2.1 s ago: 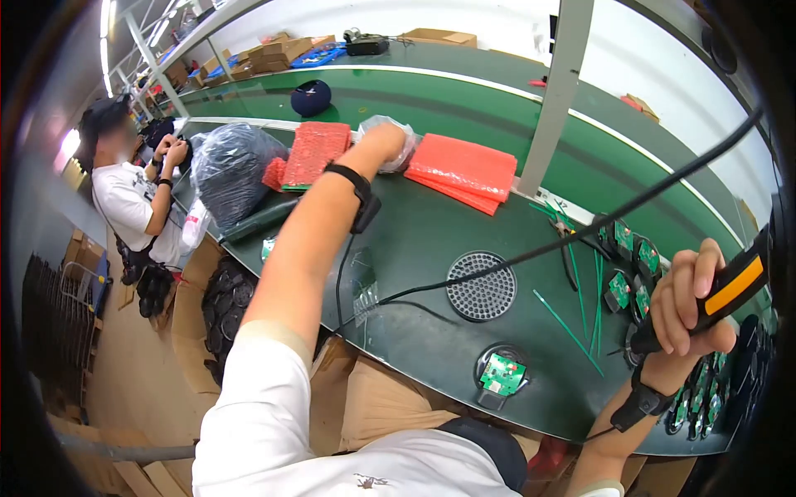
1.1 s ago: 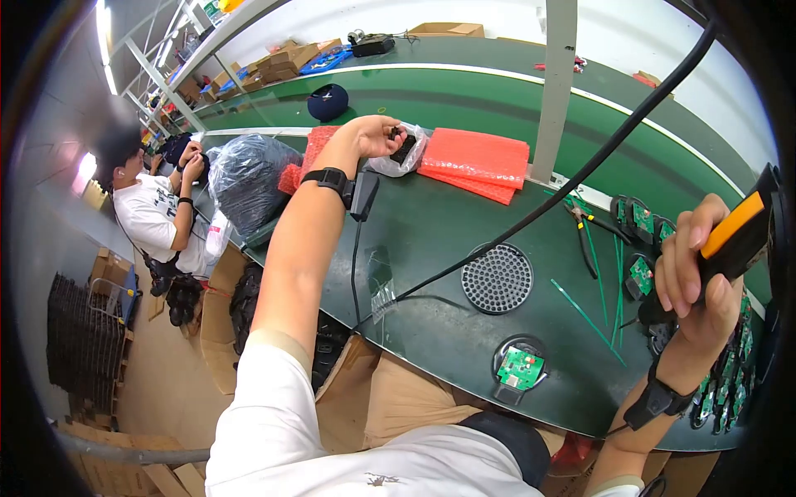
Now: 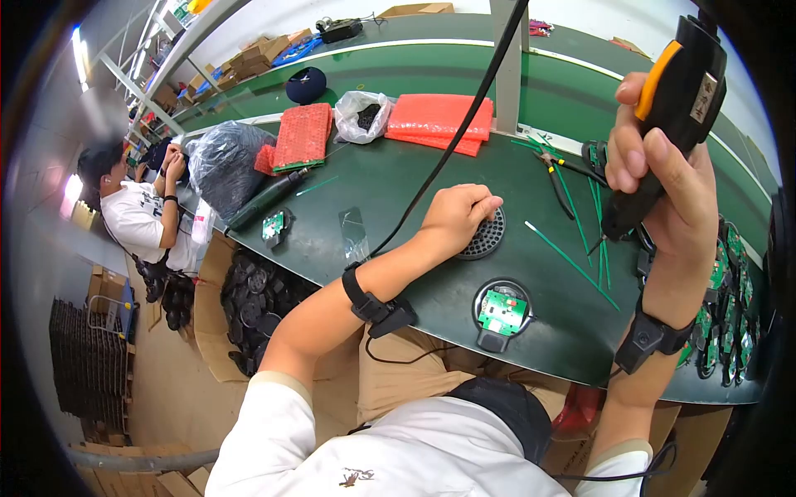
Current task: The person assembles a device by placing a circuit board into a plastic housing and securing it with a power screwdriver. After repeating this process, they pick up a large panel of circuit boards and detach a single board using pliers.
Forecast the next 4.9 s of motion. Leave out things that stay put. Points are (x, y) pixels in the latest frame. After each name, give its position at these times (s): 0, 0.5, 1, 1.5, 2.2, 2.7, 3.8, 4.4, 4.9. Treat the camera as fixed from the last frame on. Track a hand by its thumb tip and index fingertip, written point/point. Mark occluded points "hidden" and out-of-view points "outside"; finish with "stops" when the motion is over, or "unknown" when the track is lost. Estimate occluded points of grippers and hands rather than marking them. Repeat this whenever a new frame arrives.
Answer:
black and orange power screwdriver: (668, 118) (661, 127) (635, 165) (615, 200) (612, 214) (588, 219) (572, 215) (578, 207) (615, 73)
left hand: (495, 198)/(485, 212) (482, 204)/(494, 203) (489, 251)/(489, 250) (495, 298)/(491, 287) (489, 322)/(486, 295) (493, 351)/(491, 312) (492, 354)/(491, 311) (492, 355)/(490, 312) (488, 355)/(485, 302)
right hand: (651, 118)/(610, 80) (709, 105)/(597, 86) (685, 170)/(572, 128) (529, 204)/(528, 193) (526, 215)/(526, 199) (499, 223)/(505, 210) (479, 226)/(489, 217) (495, 221)/(505, 183) (632, 220)/(653, 183)

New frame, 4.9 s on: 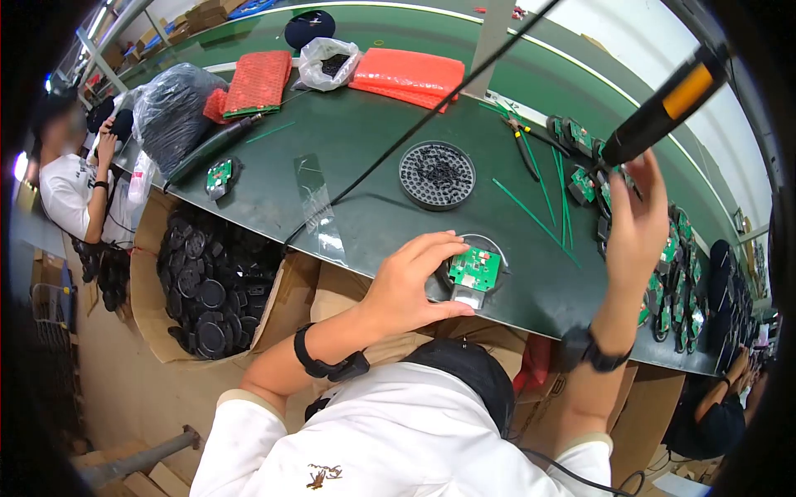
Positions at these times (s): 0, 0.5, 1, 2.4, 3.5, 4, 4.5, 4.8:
black housing with circuit board: (474, 270) (511, 287) (513, 292) hidden hidden hidden hidden hidden
stack of red bubble bags: (408, 77) (408, 77) (408, 77) (408, 77) (408, 77) (408, 77) (416, 74) (432, 64)
left hand: (467, 307)/(466, 251) (499, 315)/(507, 271) (501, 312)/(507, 275) (461, 267)/(461, 260) (379, 81)/(378, 70) (369, 62)/(364, 53) (408, 98)/(413, 63) (407, 70)/(413, 57)
right hand: (614, 179)/(632, 152) (524, 298)/(532, 279) (524, 302)/(532, 290) (701, 353)/(706, 345) (525, 300)/(531, 307) stops

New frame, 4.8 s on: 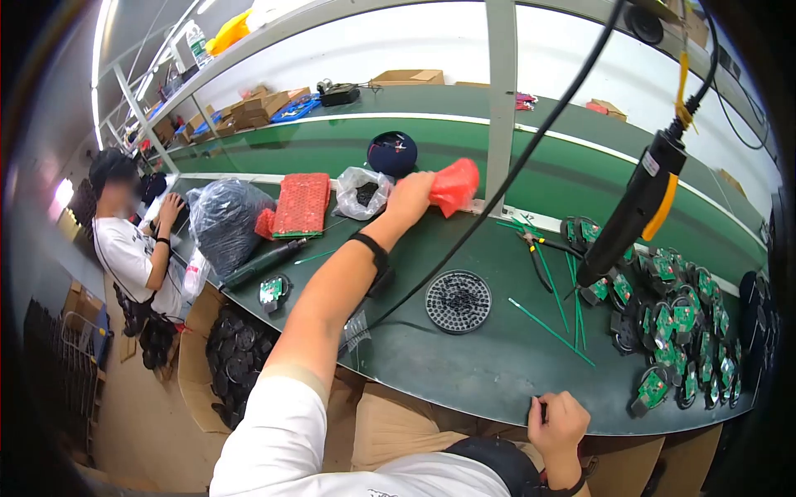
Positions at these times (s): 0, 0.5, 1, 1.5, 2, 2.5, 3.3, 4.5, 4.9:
stack of red bubble bags: (453, 186) (442, 169) (438, 203) (426, 207) stops
red bubble wrap sheet: (301, 204) (301, 204) (301, 204) (301, 204) (304, 196) (285, 195) (297, 196) (256, 199) (246, 201)
large green circuit board panel: hidden hidden hidden hidden hidden (313, 202) (322, 198) (205, 199) (190, 204)
left hand: (430, 195)/(434, 182) (416, 180)/(423, 160) (422, 207)/(425, 197) (399, 199)/(399, 186) (324, 218)/(280, 200) (260, 203)/(266, 203) (314, 218)/(288, 219) (183, 219)/(187, 210) (175, 238)/(178, 227)
right hand: (539, 401)/(544, 405) (537, 403)/(544, 404) (539, 400)/(544, 404) (539, 399)/(543, 404) (540, 400)/(544, 404) (539, 400)/(542, 405) (542, 399)/(545, 404) outside outside

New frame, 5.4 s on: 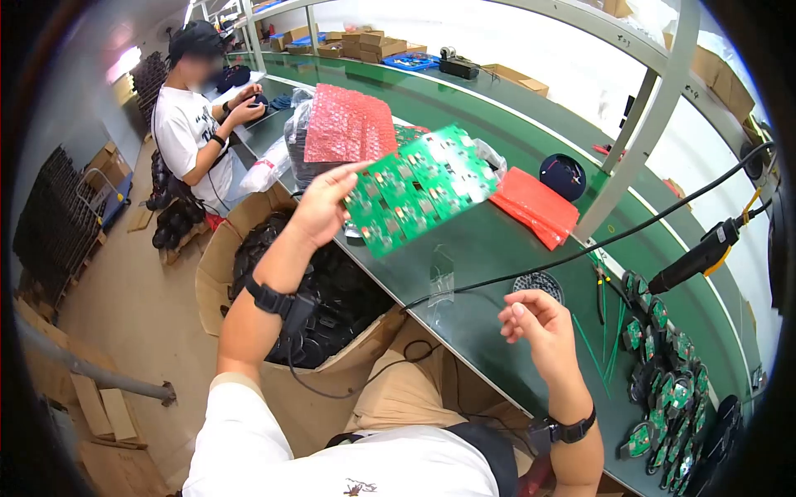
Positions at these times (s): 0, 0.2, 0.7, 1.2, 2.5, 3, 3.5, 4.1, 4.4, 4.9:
large green circuit board panel: (419, 189) (458, 233) (500, 363) (520, 359) (565, 338) (563, 342) (559, 347) (560, 346) (559, 347) (555, 357)
black and yellow pliers: (603, 285) (603, 285) (603, 285) (603, 285) (568, 429) (567, 434) (572, 421) (572, 419) (570, 422) (579, 413)
left hand: (354, 175)/(370, 164) (388, 226)/(403, 211) (491, 361)/(501, 333) (519, 355)/(522, 335) (563, 350)/(567, 310) (563, 339)/(564, 309) (558, 342)/(560, 314) (558, 346)/(561, 315) (557, 347)/(561, 315) (552, 352)/(556, 324)
right hand: (512, 307)/(507, 302) (512, 305)/(507, 286) (557, 356)/(551, 358) (592, 304)/(606, 305) (544, 449)/(558, 418) (544, 447)/(549, 424) (547, 434)/(554, 413) (548, 430)/(559, 407) (545, 432)/(555, 409) (559, 428)/(567, 402)

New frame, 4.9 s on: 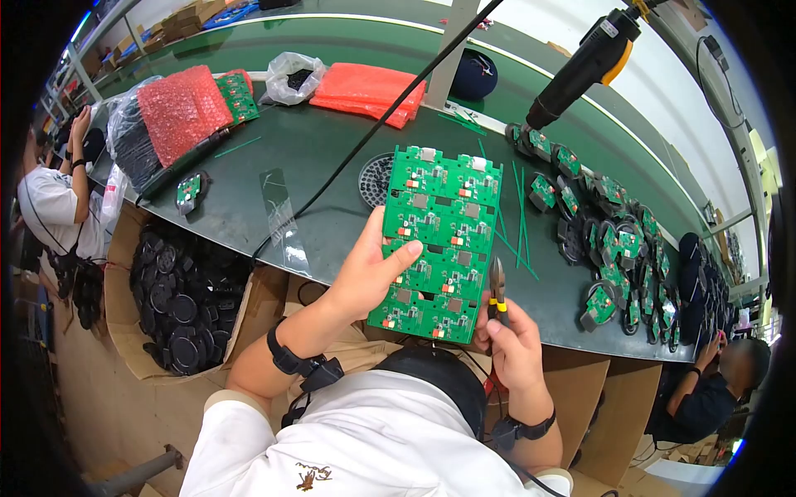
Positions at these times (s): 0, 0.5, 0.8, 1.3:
large green circuit board panel: (437, 245) (445, 250) (449, 264) (447, 271)
black and yellow pliers: (499, 304) (500, 301) (505, 309) (513, 286)
left hand: (421, 242)/(418, 206) (428, 252)/(423, 210) (414, 237)/(431, 218) (420, 255)/(433, 238)
right hand: (483, 327)/(481, 293) (486, 315)/(482, 291) (491, 324)/(479, 307) (501, 301)/(494, 281)

